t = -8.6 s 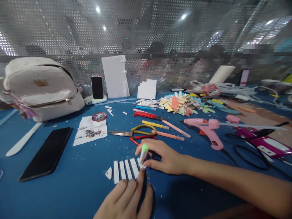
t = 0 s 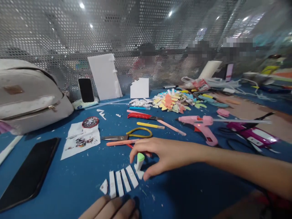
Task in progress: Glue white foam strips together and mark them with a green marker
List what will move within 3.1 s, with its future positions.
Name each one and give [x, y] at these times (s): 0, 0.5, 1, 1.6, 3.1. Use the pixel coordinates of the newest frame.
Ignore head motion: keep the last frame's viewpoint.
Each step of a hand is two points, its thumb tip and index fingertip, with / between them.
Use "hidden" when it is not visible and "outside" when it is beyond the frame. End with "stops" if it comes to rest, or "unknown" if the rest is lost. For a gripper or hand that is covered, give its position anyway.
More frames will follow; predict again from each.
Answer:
white marker with green end: [140, 161] [139, 160] [142, 165] [143, 153] [147, 148]
right hand: [146, 179]/[134, 166] [134, 174]/[141, 173] [135, 176]/[139, 176] [137, 165]/[139, 167] [140, 156]/[141, 161]

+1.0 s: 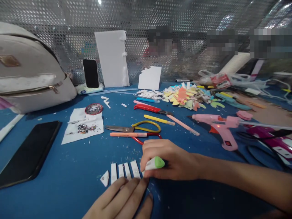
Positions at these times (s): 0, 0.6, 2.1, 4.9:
white marker with green end: [153, 164] [154, 151] [160, 146] [166, 148]
right hand: [145, 178]/[147, 175] [147, 164]/[147, 165] [152, 155]/[151, 159] [157, 156]/[155, 162]

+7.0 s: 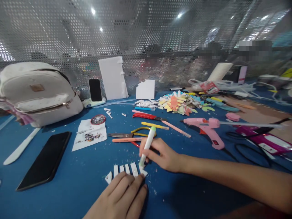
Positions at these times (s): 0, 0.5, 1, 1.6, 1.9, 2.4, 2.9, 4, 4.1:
white marker with green end: [147, 147] [152, 137] [156, 141] [156, 142] [157, 139] [155, 136] [153, 140] stops
left hand: [140, 205]/[147, 187] [144, 207]/[148, 181] [147, 168]/[150, 158] [155, 161]/[153, 163] [149, 158]/[148, 163] [147, 153]/[148, 153] [145, 150]/[149, 153] [143, 144]/[146, 151] [145, 144]/[146, 150]
right hand: [142, 150]/[144, 157] [148, 137]/[147, 144] [155, 133]/[151, 150] [154, 135]/[151, 152] [153, 138]/[151, 147] [152, 130]/[150, 144] [150, 134]/[147, 146] stops

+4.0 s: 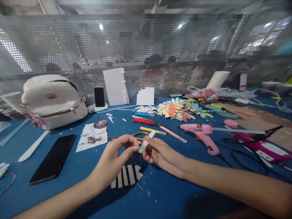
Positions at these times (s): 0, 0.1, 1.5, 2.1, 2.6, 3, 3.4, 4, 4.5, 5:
left hand: [137, 144]/[138, 151] [138, 145]/[138, 150] [135, 144]/[137, 149] [138, 147]/[139, 150] [136, 149]/[139, 151] [137, 149]/[139, 152] [136, 150]/[140, 153] [138, 151]/[139, 154] [135, 145]/[136, 149] [137, 149]/[140, 150]

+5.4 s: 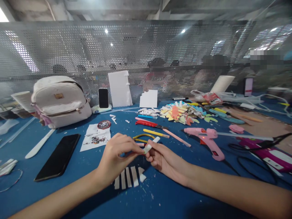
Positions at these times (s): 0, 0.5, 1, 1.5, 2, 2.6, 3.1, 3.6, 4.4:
left hand: [142, 150]/[144, 154] [143, 152]/[144, 156] [138, 149]/[141, 153] [140, 151]/[144, 153] [141, 154]/[147, 155] [143, 159]/[148, 162] [145, 159]/[149, 162] [146, 160]/[147, 162] [146, 156]/[147, 155]

